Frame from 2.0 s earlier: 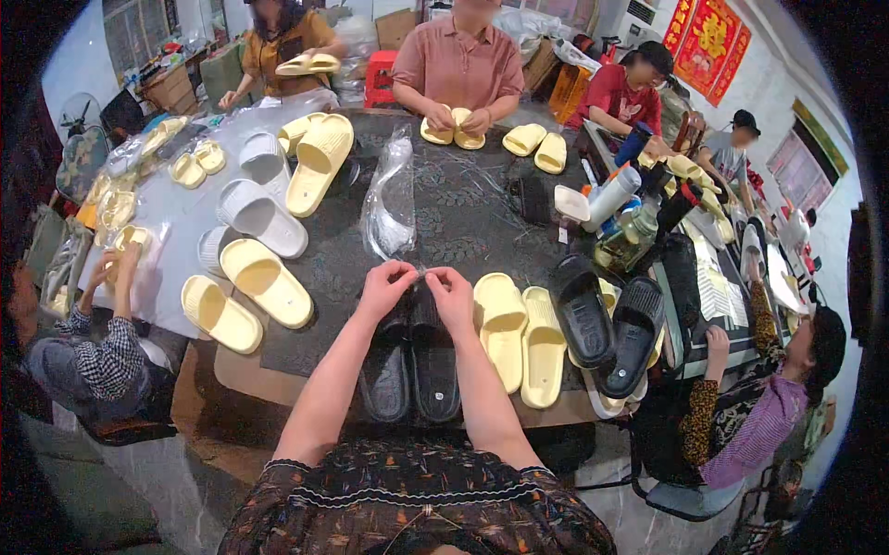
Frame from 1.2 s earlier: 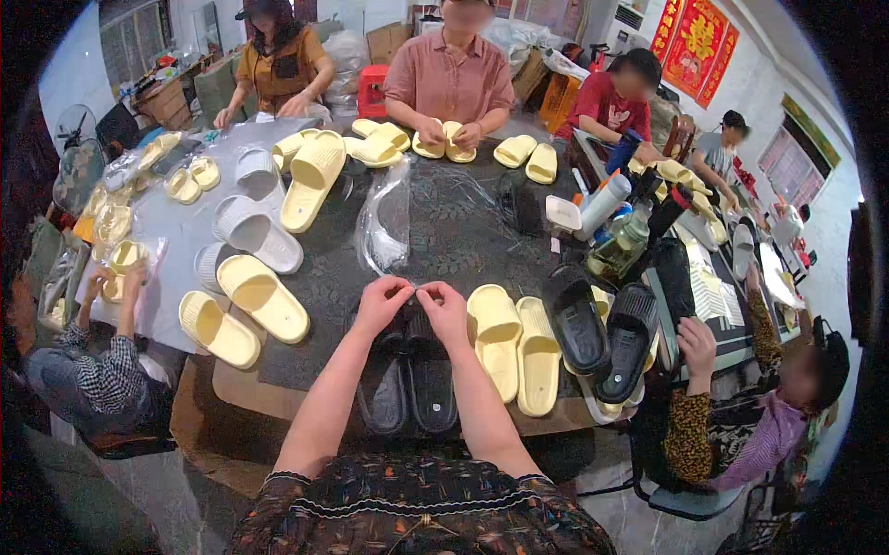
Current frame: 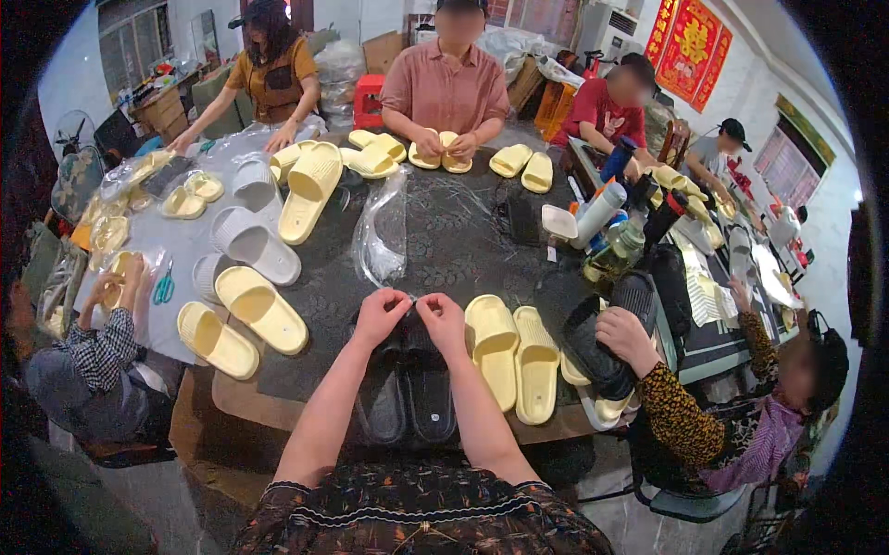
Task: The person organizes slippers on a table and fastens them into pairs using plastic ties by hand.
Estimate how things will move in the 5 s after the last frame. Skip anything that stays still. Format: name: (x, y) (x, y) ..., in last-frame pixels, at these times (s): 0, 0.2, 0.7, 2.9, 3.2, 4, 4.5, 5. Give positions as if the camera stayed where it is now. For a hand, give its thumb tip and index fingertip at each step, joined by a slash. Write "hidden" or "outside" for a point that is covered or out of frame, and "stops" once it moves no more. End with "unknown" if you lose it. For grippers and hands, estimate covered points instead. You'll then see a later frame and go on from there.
left hand: (408, 303)/(404, 301) (408, 302)/(404, 300) (408, 304)/(405, 303) (406, 304)/(404, 308) (407, 305)/(405, 308) (401, 309)/(397, 297) (257, 318)/(219, 302) (219, 319)/(208, 307)
right hand: (419, 303)/(421, 302) (418, 302)/(420, 301) (416, 306)/(420, 304) (416, 306)/(417, 306) (416, 308)/(418, 308) (436, 293)/(437, 293) (415, 374)/(423, 365) (387, 370)/(409, 372)

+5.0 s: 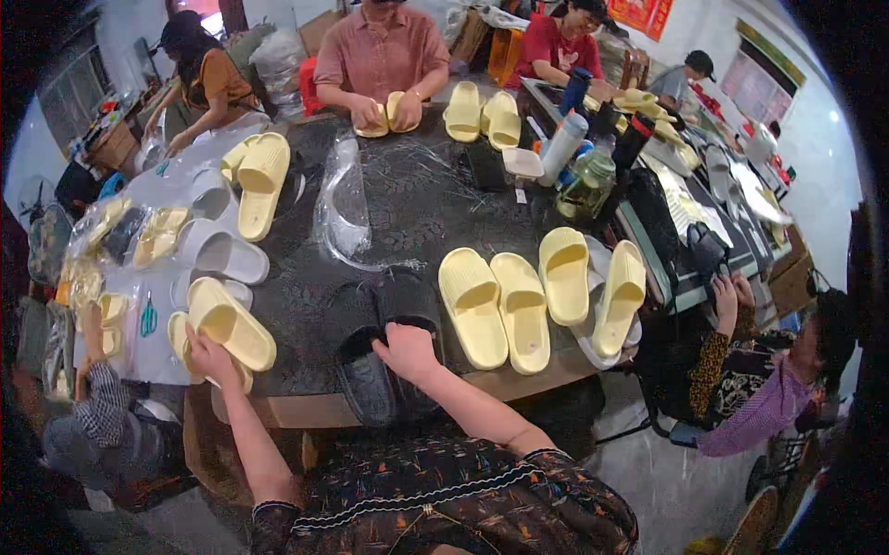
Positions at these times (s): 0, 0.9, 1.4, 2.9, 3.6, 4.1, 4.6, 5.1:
black slipper (left foot): (363, 354) (584, 267) (567, 253) stops
black slipper (right foot): (413, 333) (630, 272) (608, 295) stops
yellow slipper (left foot): (199, 354) (333, 299) (352, 323) (361, 364) stops
yellow slipper (right foot): (231, 323) (392, 330) (404, 355) stops
left hand: (203, 332)/(190, 323) (360, 322)/(348, 291) (351, 320)/(348, 302) (358, 299)/(356, 297) (363, 277)/(362, 273) (372, 283)/(371, 281) (371, 286)/(369, 284) (370, 279)/(368, 277)
right hand: (372, 343)/(395, 340) (607, 254)/(625, 266) (486, 290)/(495, 272) (383, 279)/(389, 281) (385, 275)/(388, 277) (384, 280)/(389, 281) (383, 282)/(389, 285) (391, 279)/(393, 279)

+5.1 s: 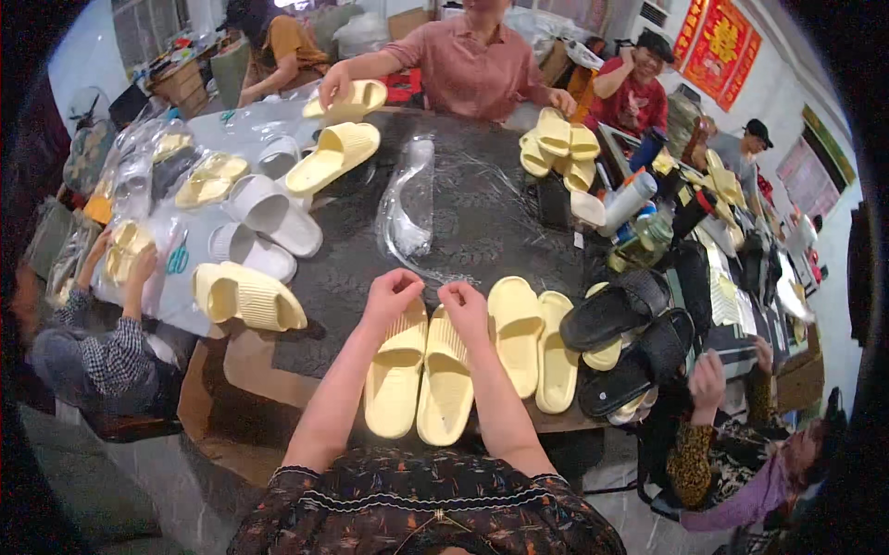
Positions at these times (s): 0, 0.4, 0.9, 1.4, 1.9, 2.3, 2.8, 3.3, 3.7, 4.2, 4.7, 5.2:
yellow slipper (left foot): hidden hidden hidden hidden (215, 247) (215, 247) (215, 247) (215, 247) (215, 247) (215, 247) (215, 247) (215, 215)
thin clear plastic tie: (431, 287) (434, 289) (429, 284) (434, 284) (436, 291) (418, 286) (420, 285) (419, 284) (424, 285) (410, 271) hidden hidden
left hand: (422, 285)/(420, 283) (425, 290)/(424, 288) (418, 283)/(416, 281) (422, 287)/(419, 284) (427, 292)/(426, 291) (417, 287)/(416, 285) (416, 284)/(415, 283) (414, 284)/(414, 282) (418, 284)/(417, 283) (408, 275)/(404, 269) (223, 257)/(183, 260) (206, 257)/(211, 248)
right hand: (441, 291)/(443, 290) (439, 291)/(441, 291) (441, 289)/(442, 289) (442, 289)/(443, 289) (441, 291)/(443, 292) (617, 475)/(555, 454) (578, 476)/(516, 452) (598, 498)/(532, 482) (623, 410)/(550, 400) (418, 379)/(440, 373) (412, 361)/(438, 369) (423, 364)/(442, 372)

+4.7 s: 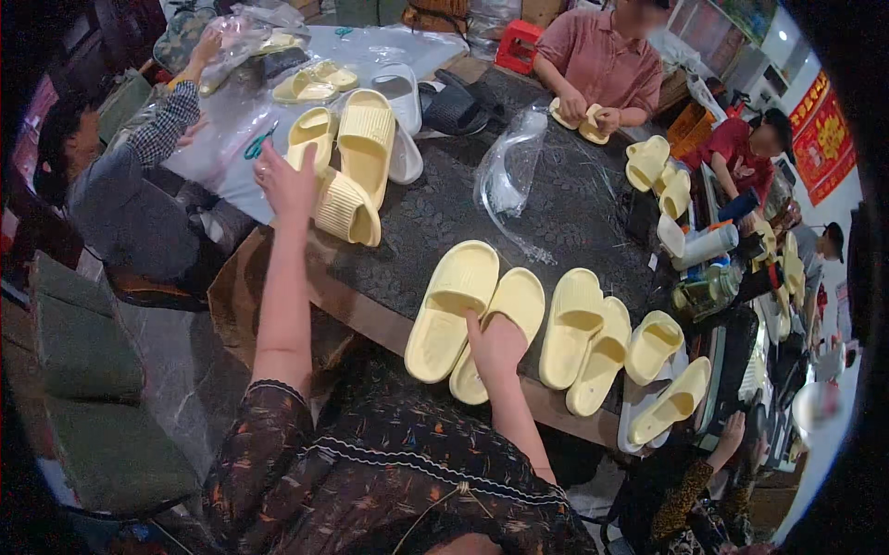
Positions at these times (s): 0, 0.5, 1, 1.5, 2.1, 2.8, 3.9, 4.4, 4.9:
yellow slipper (left foot): (451, 311) (456, 309) (616, 330) (656, 339) (752, 397) stops
yellow slipper (right foot): (500, 333) (507, 329) (643, 369) (675, 384) (677, 382) (685, 386) stops
yellow slipper (left foot): (310, 143) (322, 113) (459, 142) (459, 260) (453, 284) (434, 305) stops
yellow slipper (right foot): (365, 144) (365, 144) (563, 229) (531, 287) (531, 287) (507, 321) (503, 324) stops
thin clear plastic tie: hidden hidden hidden hidden hidden hidden (501, 253) (503, 280) (496, 272)
left hand: (318, 153)/(276, 144) (300, 148)/(307, 142) (388, 195)/(395, 166) (416, 289)/(416, 269) (448, 294)/(453, 265) (477, 259)/(478, 238) (497, 252)/(494, 248) (501, 259)/(499, 253) (489, 278)/(499, 268)
right hand: (469, 313)/(489, 331) (478, 319)/(491, 335) (626, 350)/(629, 371) (655, 359)/(660, 375) (655, 359)/(673, 356) (511, 353)/(539, 329) (502, 345)/(515, 341) (504, 317)/(507, 311) (502, 278)/(504, 277)

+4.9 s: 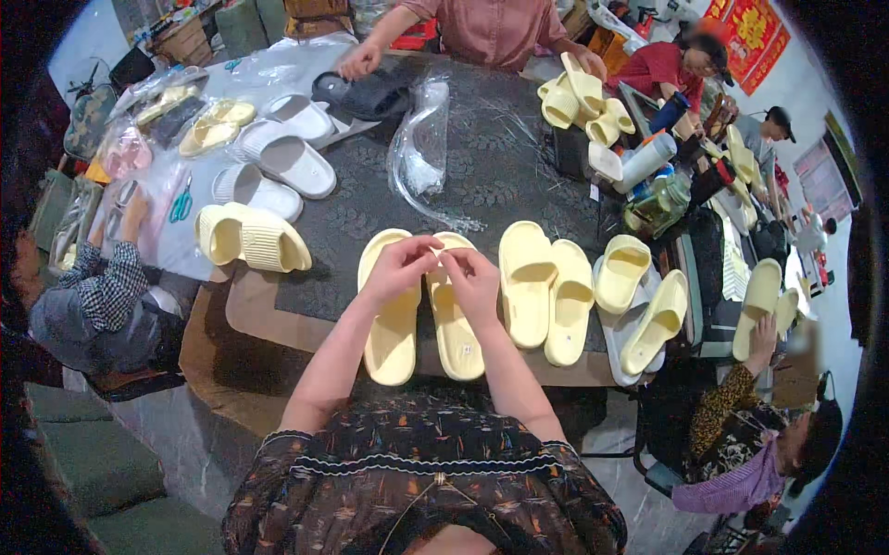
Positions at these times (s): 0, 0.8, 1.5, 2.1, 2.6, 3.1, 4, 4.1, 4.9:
yellow slipper (left foot): (389, 308) (389, 308) (389, 308) (388, 302) (556, 269) (646, 266) stops
yellow slipper (right foot): (457, 307) (457, 307) (457, 307) (452, 294) (616, 274) (679, 303) (683, 295) stops
yellow slipper (right foot): (264, 239) (264, 239) (264, 239) (283, 267) (369, 250) (426, 284) (501, 283) (521, 279) (445, 313)
yellow slipper (left foot): (219, 233) (219, 233) (219, 233) (245, 246) (351, 245) (392, 306) (380, 316) (374, 310) (387, 307)
left hand: (434, 260)/(442, 247) (433, 258)/(435, 254) (356, 229)/(346, 216) (264, 250)/(257, 246) (352, 306)/(350, 291) (407, 317)/(403, 297) (376, 306)/(377, 273) (367, 303)/(371, 273) (416, 295)/(435, 256)
right hand: (447, 256)/(449, 254) (447, 262)/(449, 262) (462, 271)/(467, 264) (411, 297)/(431, 306) (586, 282)/(594, 289) (669, 270)/(678, 281) (524, 291)/(540, 243) (548, 289)/(565, 241) (458, 291)/(452, 256)

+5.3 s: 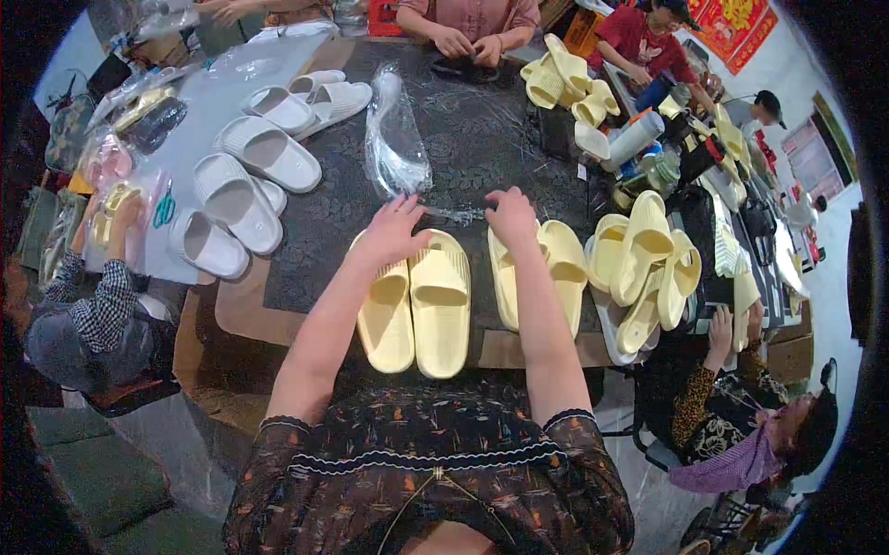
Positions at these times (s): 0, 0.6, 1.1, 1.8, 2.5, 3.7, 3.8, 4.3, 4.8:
thin clear plastic tie: hidden (525, 204) (636, 265) (448, 291) (399, 321) (390, 259) (392, 259) (390, 228) (393, 225)
left hand: (425, 235)/(420, 205) (424, 237)/(415, 206) (423, 239)/(415, 207) (443, 301)/(451, 287) (378, 293)/(374, 287) (399, 233)/(390, 235) (402, 231)/(394, 232) (386, 221)/(386, 221) (391, 223)/(388, 221)
right hand: (492, 210)/(492, 199) (535, 208)/(532, 204) (674, 278)/(662, 287) (453, 298)/(447, 297) (419, 352)/(428, 354) (373, 285)/(371, 287) (378, 285)/(372, 290) (504, 325)/(498, 330) (521, 295)/(516, 313)

